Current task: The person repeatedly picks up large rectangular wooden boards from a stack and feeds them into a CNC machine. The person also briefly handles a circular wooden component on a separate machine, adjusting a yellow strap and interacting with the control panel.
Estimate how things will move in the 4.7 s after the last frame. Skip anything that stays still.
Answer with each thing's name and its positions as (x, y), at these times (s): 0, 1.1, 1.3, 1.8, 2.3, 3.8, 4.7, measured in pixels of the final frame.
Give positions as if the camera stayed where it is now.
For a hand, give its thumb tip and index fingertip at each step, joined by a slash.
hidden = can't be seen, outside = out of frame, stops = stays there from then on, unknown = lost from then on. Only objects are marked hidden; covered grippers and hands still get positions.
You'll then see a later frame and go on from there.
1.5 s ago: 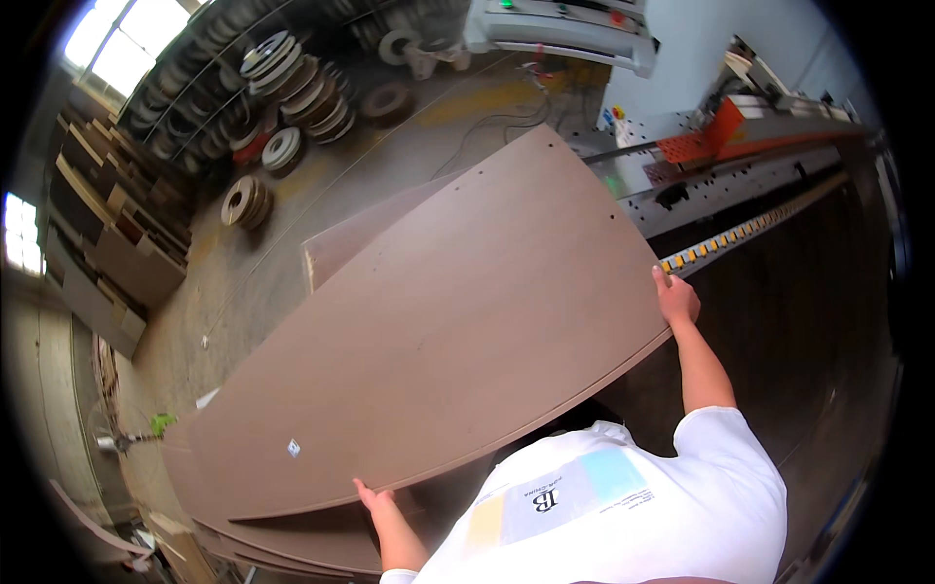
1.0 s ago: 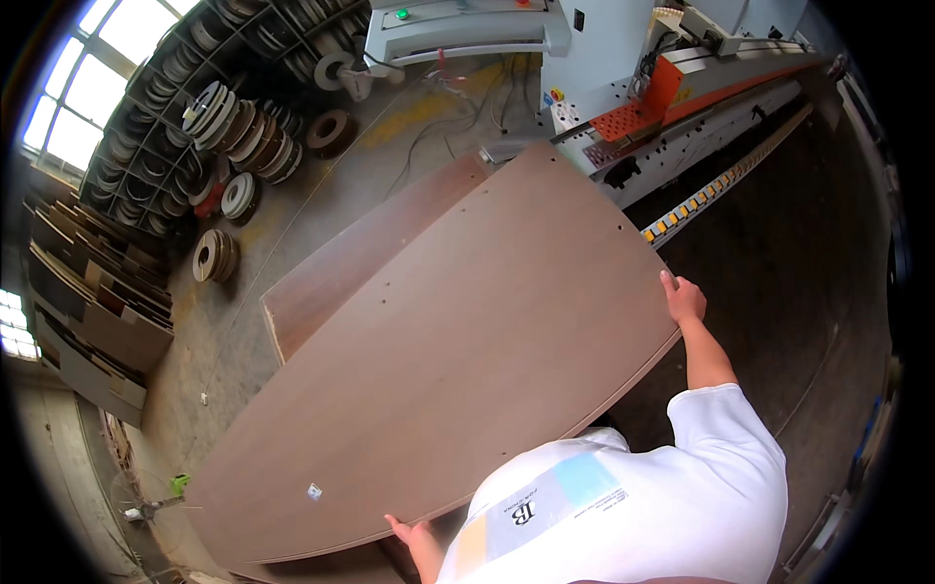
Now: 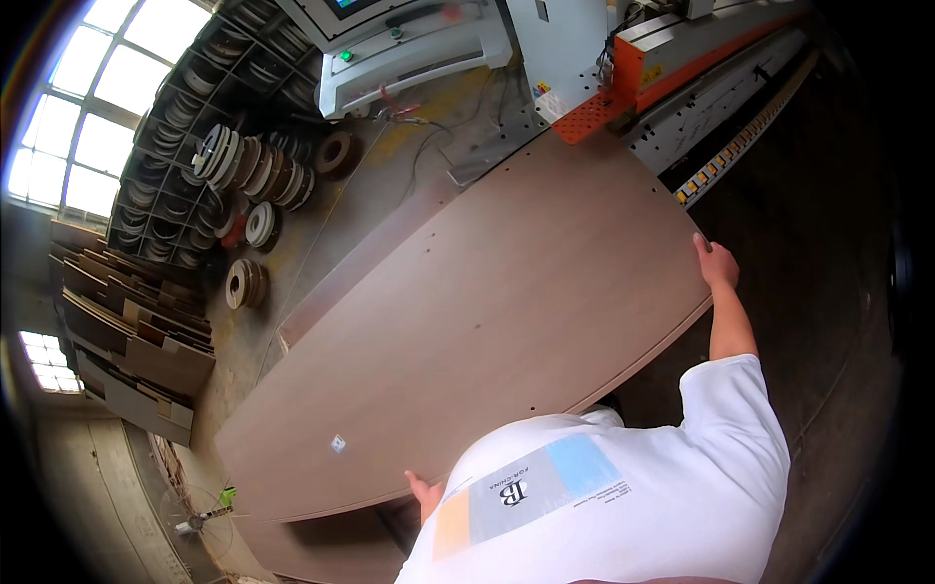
large brown wooden board with sticker: (467, 314) (537, 256) (559, 250) (543, 287) (520, 311) (487, 342) (522, 320)
left hand: (430, 472)/(419, 465) (446, 456)/(449, 447) (470, 444)/(473, 436) (520, 416)/(535, 409) (508, 435)/(524, 438) (454, 458)/(477, 462) (443, 461)/(459, 461)
right hand: (699, 236)/(713, 245) (731, 211)/(741, 219) (753, 215)/(764, 212) (725, 273)/(713, 278) (704, 285)/(693, 288) (557, 389)/(558, 397) (590, 368)/(581, 379)

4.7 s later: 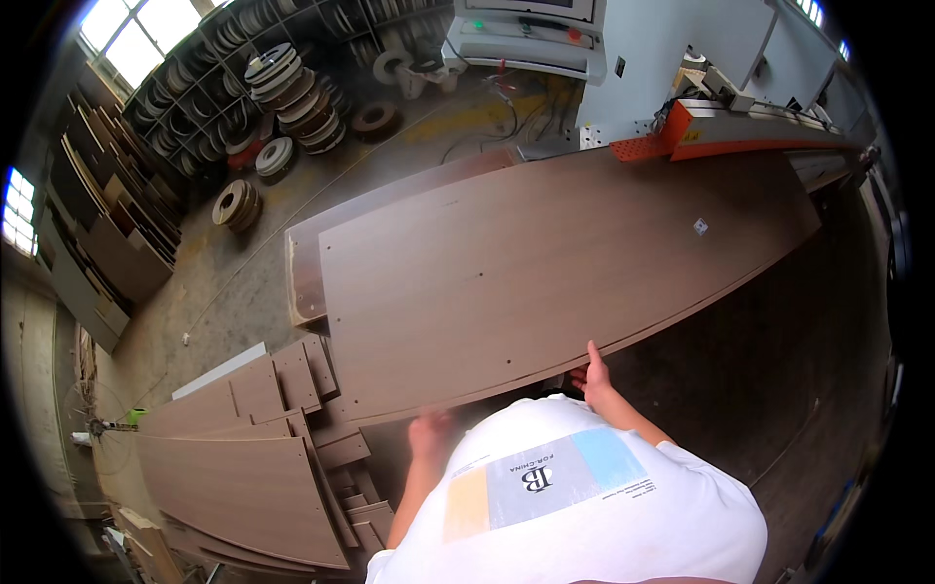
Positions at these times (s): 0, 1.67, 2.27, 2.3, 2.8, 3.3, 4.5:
large brown wooden board with sticker: (555, 270) (712, 195) (769, 166) (769, 167) (752, 204) (763, 206) (763, 206)
left hand: (423, 407)/(437, 412) (449, 423)/(450, 423) (483, 412)/(480, 412) (483, 413)/(480, 414) (478, 433)/(476, 431) (451, 440)/(454, 441) (424, 447)/(425, 445)
right hand: (592, 340)/(577, 353) (577, 345)/(563, 353) (639, 320)/(627, 325) (642, 319)/(630, 323) (684, 302)/(671, 310) (568, 385)/(565, 397) (531, 384)/(540, 395)

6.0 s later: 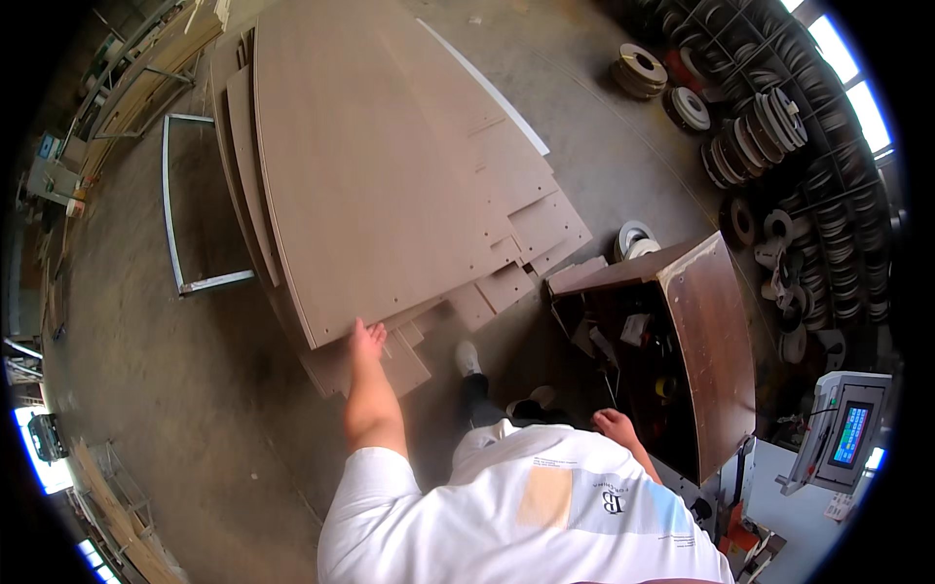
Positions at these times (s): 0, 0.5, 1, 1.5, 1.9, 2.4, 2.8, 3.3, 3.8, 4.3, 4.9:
large plain brown wooden board: (365, 168) (367, 161) (413, 216) (448, 220) (428, 221) (438, 222) (435, 220) (436, 220) (441, 218) (421, 205) (567, 243)
left hand: (357, 318)/(367, 322) (380, 322)/(388, 319) (442, 396)/(446, 401) (378, 401)/(377, 401) (368, 392)/(370, 400) (370, 391)/(373, 397) (371, 390)/(373, 395) (370, 391)/(371, 395) (371, 389)/(373, 394) (371, 390)/(378, 394) (460, 395)/(480, 388)
right hand: (596, 414)/(595, 416) (590, 415)/(589, 418) (555, 383)/(551, 388) (587, 325)/(580, 324) (582, 319)/(575, 325) (550, 331)/(548, 340) (546, 334)/(548, 339) (549, 334)/(547, 336) (543, 349)/(543, 344) (548, 329)/(542, 334) (565, 358)/(558, 351)

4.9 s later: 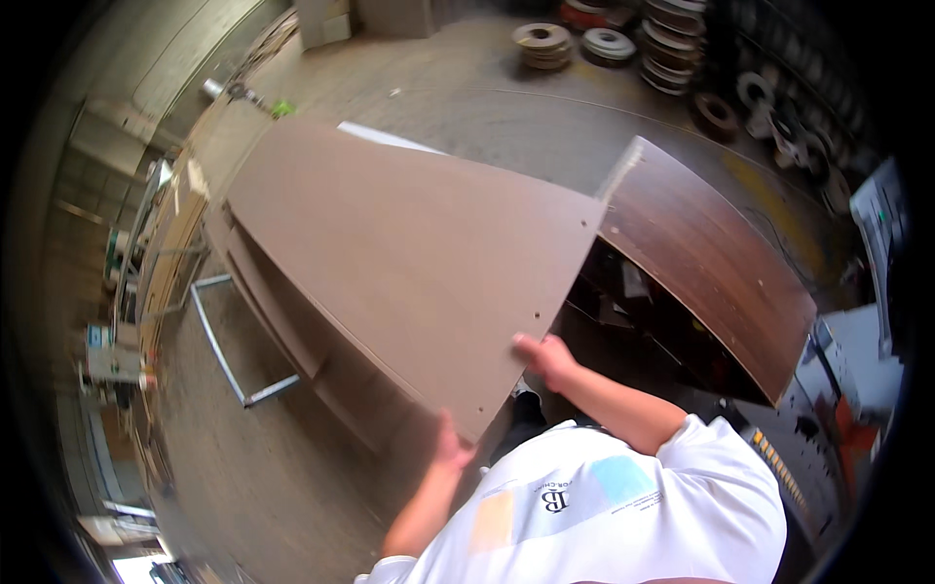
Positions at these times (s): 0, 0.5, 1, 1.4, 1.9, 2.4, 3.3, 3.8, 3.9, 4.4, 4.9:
large plain brown wooden board: (409, 255) (548, 234) (646, 309) (645, 339) (668, 378) (731, 396) (730, 378) (743, 394) (744, 398) (753, 412) (757, 419)
left hand: (441, 409)/(471, 400) (569, 361)/(585, 364) (432, 325)/(444, 329) (426, 332)/(443, 339) (483, 401)/(468, 368) (570, 436)/(553, 396) (585, 411)/(583, 367) (637, 444)/(626, 406) (636, 446)/(623, 408) (652, 437)/(650, 425) (698, 483)/(681, 485)
right hand: (520, 343)/(518, 340) (675, 359)/(667, 360) (777, 441)/(771, 449) (752, 475)/(740, 489) (747, 509)/(734, 522) (764, 523)/(752, 532) (712, 502)/(698, 497) (719, 513)/(699, 518) (722, 516)/(703, 520) (741, 528)/(729, 524) (758, 539)/(747, 534)

